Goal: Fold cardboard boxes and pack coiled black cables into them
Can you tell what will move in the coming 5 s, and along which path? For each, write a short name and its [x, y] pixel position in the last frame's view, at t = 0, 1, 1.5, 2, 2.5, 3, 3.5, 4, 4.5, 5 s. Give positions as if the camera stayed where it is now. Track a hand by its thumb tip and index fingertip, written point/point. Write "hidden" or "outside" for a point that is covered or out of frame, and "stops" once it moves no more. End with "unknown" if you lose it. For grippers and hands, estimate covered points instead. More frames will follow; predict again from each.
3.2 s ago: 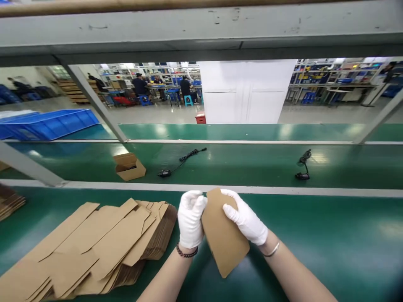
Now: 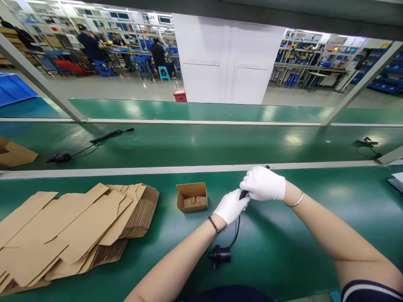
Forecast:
black cable with small pump: [241, 206] [236, 208] [248, 216] [227, 222] [225, 228] [218, 228] [207, 227] [176, 205] [172, 205] [177, 203]
left hand: [249, 198]/[247, 196] [221, 195]/[218, 180] [228, 256]/[224, 248] [221, 249]/[216, 221] [234, 244]/[221, 225] [233, 235]/[220, 220] [215, 233]/[216, 220] [191, 217]/[163, 184] [195, 207]/[190, 195] [195, 207]/[191, 189]
right hand: [250, 189]/[250, 189] [227, 205]/[232, 198] [247, 192]/[252, 199] [230, 214]/[240, 210] [229, 228]/[232, 212] [227, 247]/[228, 209] [208, 247]/[218, 208] [184, 208]/[192, 184] [185, 205]/[186, 195] [199, 201]/[190, 197]

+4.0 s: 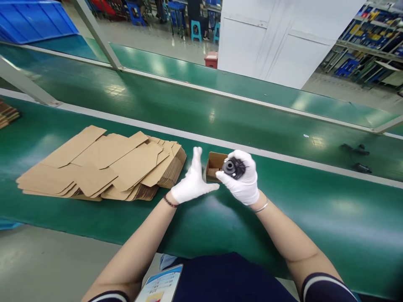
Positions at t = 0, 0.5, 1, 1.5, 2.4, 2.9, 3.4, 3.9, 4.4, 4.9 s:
small brown cardboard box: [216, 166] [222, 164] [221, 163] [221, 162] [223, 159] [224, 158] [228, 162] [234, 117] [183, 70] [183, 70]
black cable with small pump: [234, 168] [211, 167] [216, 166] [219, 161] [224, 155] [225, 160] [226, 164] [233, 119] [183, 70] [183, 70]
small brown cardboard box: [123, 170] [123, 170] [123, 170] [123, 170] [123, 170] [123, 170] [123, 170] [123, 170] [125, 153] [140, 152]
left hand: [218, 185]/[198, 148] [220, 178]/[217, 166] [220, 178]/[219, 161] [220, 171]/[215, 157] [222, 167]/[217, 156] [223, 169]/[219, 156] [141, 155]/[126, 132] [149, 141]/[137, 127] [132, 124]/[122, 115] [135, 107]/[138, 108]
right hand: [221, 175]/[235, 154] [213, 174]/[214, 165] [226, 174]/[217, 168] [223, 170]/[223, 169] [222, 170]/[229, 171] [227, 172]/[228, 173] [239, 173]/[236, 170] [230, 137]/[230, 132] [230, 158]/[227, 155] [173, 146]/[180, 130]

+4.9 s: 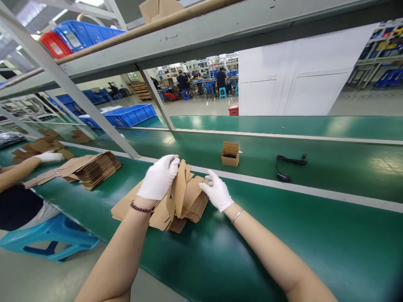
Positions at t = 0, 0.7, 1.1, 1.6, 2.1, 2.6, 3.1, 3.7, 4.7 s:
small brown cardboard box: [176, 191] [260, 213] [242, 194] [251, 195] [255, 192] [270, 183] [243, 199] stops
black cable with small pump: hidden [382, 163] [382, 163] [382, 163] [382, 163] [382, 163] [382, 163] [354, 171] [291, 223]
left hand: [177, 160]/[179, 160] [245, 178]/[244, 193] [233, 171]/[230, 172] [244, 185]/[247, 185] [260, 210]/[241, 176] [254, 198]/[246, 175] [241, 210]/[226, 183] [275, 240]/[275, 217] [304, 236]/[294, 220]
right hand: [200, 183]/[205, 170] [283, 184]/[280, 187] [251, 190]/[249, 182] [262, 192]/[257, 185] [276, 197]/[279, 177] [258, 195]/[253, 185] [300, 171]/[299, 175] [325, 181]/[327, 188] [304, 217]/[301, 220]

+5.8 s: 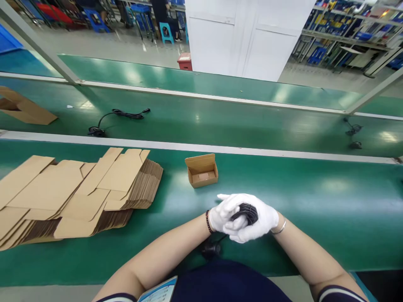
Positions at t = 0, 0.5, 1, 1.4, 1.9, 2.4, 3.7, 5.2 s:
small brown cardboard box: [202, 171] [202, 171] [202, 171] [202, 171] [202, 171] [202, 171] [202, 171] [194, 164]
black cable with small pump: [244, 216] [236, 209] [223, 219] [224, 222] [239, 194] [239, 195] [210, 207] [183, 177]
right hand: [231, 233]/[227, 213] [237, 191]/[237, 190] [216, 221]/[219, 208] [216, 216]/[221, 221] [227, 204]/[238, 173] [244, 172]/[244, 175] [203, 233]/[204, 195] [189, 184]/[191, 173]

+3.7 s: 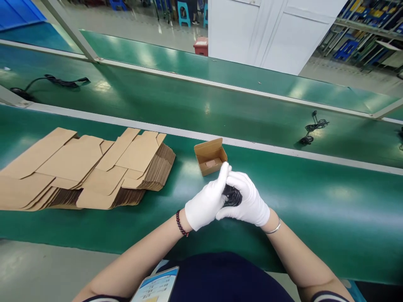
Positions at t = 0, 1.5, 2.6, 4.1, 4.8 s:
small brown cardboard box: [211, 157] [205, 152] [200, 151] [188, 154] [223, 118]
black cable with small pump: [231, 196] [169, 158] [163, 151] [164, 156] [220, 119]
left hand: [219, 195]/[227, 162] [215, 171]/[210, 160] [211, 172]/[207, 159] [203, 165]/[201, 145] [138, 142]/[135, 123]
right hand: [215, 221]/[219, 185] [202, 172]/[204, 161] [204, 173]/[204, 163] [217, 167]/[214, 169] [235, 134]/[233, 135]

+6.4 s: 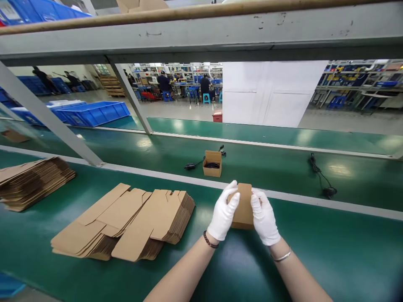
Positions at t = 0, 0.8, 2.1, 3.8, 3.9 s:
small brown cardboard box: [242, 206] [231, 192] [221, 203] stops
black cable with small pump: [319, 175] [319, 175] [272, 221] [256, 243] [256, 242]
left hand: [238, 192]/[239, 191] [239, 205]/[215, 181] [255, 234]/[251, 217] [275, 253]/[267, 263] unknown
right hand: [251, 196]/[247, 194] [263, 194]/[255, 184] [251, 253]/[256, 241] [249, 254]/[240, 220] [252, 266]/[239, 229]

